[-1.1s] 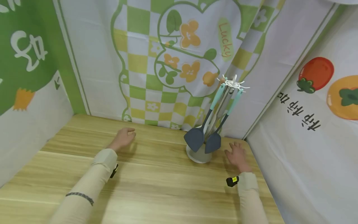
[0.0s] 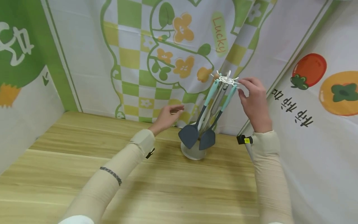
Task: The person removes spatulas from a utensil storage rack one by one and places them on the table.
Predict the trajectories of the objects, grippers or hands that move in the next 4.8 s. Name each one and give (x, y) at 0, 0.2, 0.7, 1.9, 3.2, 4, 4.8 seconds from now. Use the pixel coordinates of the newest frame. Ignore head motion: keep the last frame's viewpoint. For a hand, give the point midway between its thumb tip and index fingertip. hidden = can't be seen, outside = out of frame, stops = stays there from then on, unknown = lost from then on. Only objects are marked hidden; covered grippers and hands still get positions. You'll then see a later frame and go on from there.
white spatula with mint handle: hidden hidden hidden hidden (204, 105) (198, 107) (188, 111)
left hand: (179, 109) (186, 101) (199, 98) (203, 97) (202, 92) (199, 94) (191, 93)

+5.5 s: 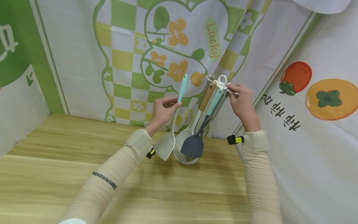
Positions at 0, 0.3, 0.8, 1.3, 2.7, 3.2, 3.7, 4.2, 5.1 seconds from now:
white spatula with mint handle: (174, 120) (170, 124) (167, 131) (162, 138) (158, 156) (156, 159) (156, 160) stops
left hand: (176, 101) (172, 104) (169, 110) (164, 117) (159, 134) (158, 138) (156, 141) (155, 144) (154, 147)

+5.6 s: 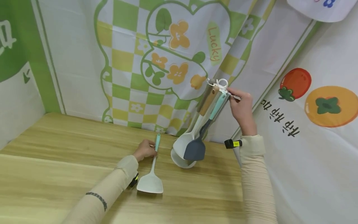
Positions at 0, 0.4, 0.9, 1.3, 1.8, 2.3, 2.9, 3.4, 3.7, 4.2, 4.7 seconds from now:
large pale spatula with grey handle: (195, 116) (195, 116) (195, 116) (195, 116) (195, 116) (195, 116) (195, 116) (195, 116) (191, 127) (189, 128) (187, 129)
left hand: (151, 148) (152, 149) (153, 144) (157, 134) (165, 126) (173, 116) (188, 107) (195, 103) (198, 99) stops

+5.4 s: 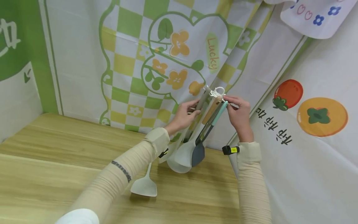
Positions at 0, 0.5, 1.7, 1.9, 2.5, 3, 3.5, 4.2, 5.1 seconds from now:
large pale spatula with grey handle: (184, 129) (185, 128) (171, 128) (166, 129) (156, 131) (150, 130) (144, 133) (137, 137) (131, 147)
left hand: (195, 105) (195, 104) (180, 101) (176, 101) (166, 102) (159, 102) (152, 102) (145, 104) (139, 111)

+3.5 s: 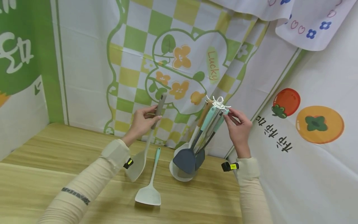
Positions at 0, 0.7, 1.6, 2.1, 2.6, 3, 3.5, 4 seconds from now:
large pale spatula with grey handle: (149, 141) (142, 145) (136, 155) (133, 159) (132, 160) (131, 161) (130, 161) (129, 163)
left hand: (156, 111) (149, 113) (143, 119) (141, 123) (141, 125) (139, 126) (138, 126) (137, 131)

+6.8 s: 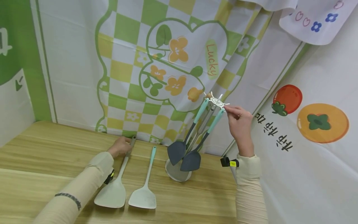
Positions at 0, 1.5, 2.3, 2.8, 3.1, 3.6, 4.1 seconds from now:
large pale spatula with grey handle: (121, 172) (121, 200) stops
left hand: (127, 144) (153, 121) (173, 119) (187, 115) (191, 115) stops

